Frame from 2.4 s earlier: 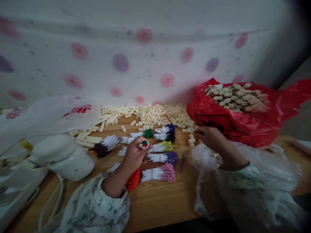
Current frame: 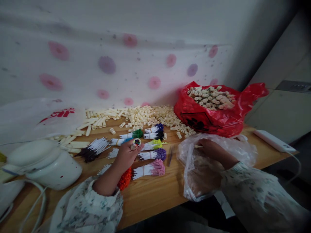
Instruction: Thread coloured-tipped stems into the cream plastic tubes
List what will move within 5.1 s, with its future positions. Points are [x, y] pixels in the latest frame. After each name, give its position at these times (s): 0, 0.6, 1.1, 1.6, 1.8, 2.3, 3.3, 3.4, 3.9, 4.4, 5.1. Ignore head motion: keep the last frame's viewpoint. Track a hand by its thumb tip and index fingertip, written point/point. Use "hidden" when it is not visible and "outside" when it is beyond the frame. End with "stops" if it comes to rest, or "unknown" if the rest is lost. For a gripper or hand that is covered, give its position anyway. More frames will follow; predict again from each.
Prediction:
cream slotted plastic tube filled with coloured stems: [137, 142] [141, 145] [142, 145] [142, 144] [141, 144] [130, 143] [143, 152] [141, 149] [143, 147] [143, 147] [140, 146]
left hand: [144, 144]/[140, 151] [145, 146]/[138, 153] [145, 147]/[137, 154] [145, 146]/[138, 153] [145, 146]/[140, 153] [145, 144]/[147, 142] [142, 146]/[142, 151] stops
right hand: [198, 148]/[198, 149] [194, 147]/[194, 151] [197, 149]/[193, 150] [198, 150]/[196, 153] [200, 150]/[197, 152] [142, 140]/[138, 139] [148, 140]/[150, 146] stops

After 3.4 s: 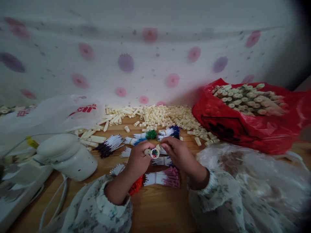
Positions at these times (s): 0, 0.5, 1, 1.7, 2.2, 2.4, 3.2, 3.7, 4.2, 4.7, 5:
small cream plastic cap: [148, 152] [149, 150] [149, 151] [148, 151] [148, 152] [148, 154] [160, 157] [160, 154] [158, 160] stops
left hand: [155, 149]/[155, 153] [157, 151]/[156, 155] [155, 151]/[154, 156] [157, 150]/[155, 154] [157, 151]/[155, 155] [158, 149]/[154, 155] [154, 150]/[157, 152] [148, 153]/[153, 152] [153, 146]/[150, 155] [154, 149]/[153, 155] [156, 151]/[155, 156]
right hand: [162, 145]/[161, 149] [162, 145]/[165, 152] [162, 147]/[163, 151] [163, 146]/[163, 151] [163, 147]/[162, 151] [162, 145]/[162, 150] [163, 163]/[164, 161] [165, 157]/[163, 157] [162, 168]/[161, 165] [165, 165]/[161, 160] [163, 171]/[162, 166]

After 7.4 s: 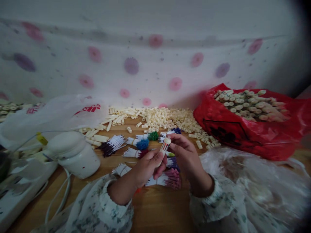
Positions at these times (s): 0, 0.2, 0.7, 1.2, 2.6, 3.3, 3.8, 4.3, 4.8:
cream slotted plastic tube filled with coloured stems: [163, 149] [163, 149] [161, 150] [303, 105] hidden hidden hidden hidden hidden
empty cream slotted plastic tube: hidden hidden hidden hidden hidden hidden hidden [133, 118] [158, 146]
left hand: [163, 152]/[165, 163] [163, 151]/[165, 164] [162, 152]/[160, 162] [162, 147]/[161, 150] [159, 146]/[157, 151] [161, 150]/[161, 157] [146, 140]/[148, 149] [140, 139]/[141, 140] [158, 150]/[161, 142]
right hand: [170, 145]/[169, 138] [166, 148]/[168, 138] [171, 141]/[165, 139] outside [216, 116]/[211, 116] [172, 121]/[174, 119] [128, 118]/[128, 116] [136, 116]/[136, 116] [167, 140]/[159, 132]

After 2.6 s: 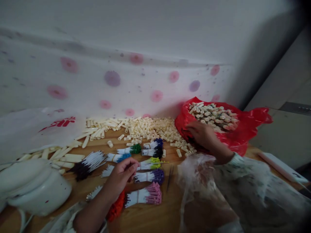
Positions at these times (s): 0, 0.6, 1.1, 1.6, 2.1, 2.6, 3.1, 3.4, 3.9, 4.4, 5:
empty cream slotted plastic tube: hidden hidden hidden [115, 132] [139, 163] [143, 167] [147, 169] stops
left hand: [139, 163]/[138, 168] [141, 168]/[141, 174] [127, 159]/[129, 167] [120, 158]/[122, 158] [139, 168]/[142, 159] [142, 170]/[144, 165] [144, 172]/[144, 166] [143, 171]/[143, 165] [143, 170]/[143, 166] [143, 170]/[142, 168] [142, 170]/[143, 169]
right hand: [190, 129]/[187, 128] [155, 132]/[157, 130] [109, 132]/[110, 129] [117, 130]/[118, 130] [146, 158]/[138, 150] [150, 168]/[149, 162] [154, 163]/[152, 167] [155, 163]/[158, 169] [154, 166]/[154, 166] [154, 166]/[156, 169] [154, 166]/[155, 166]

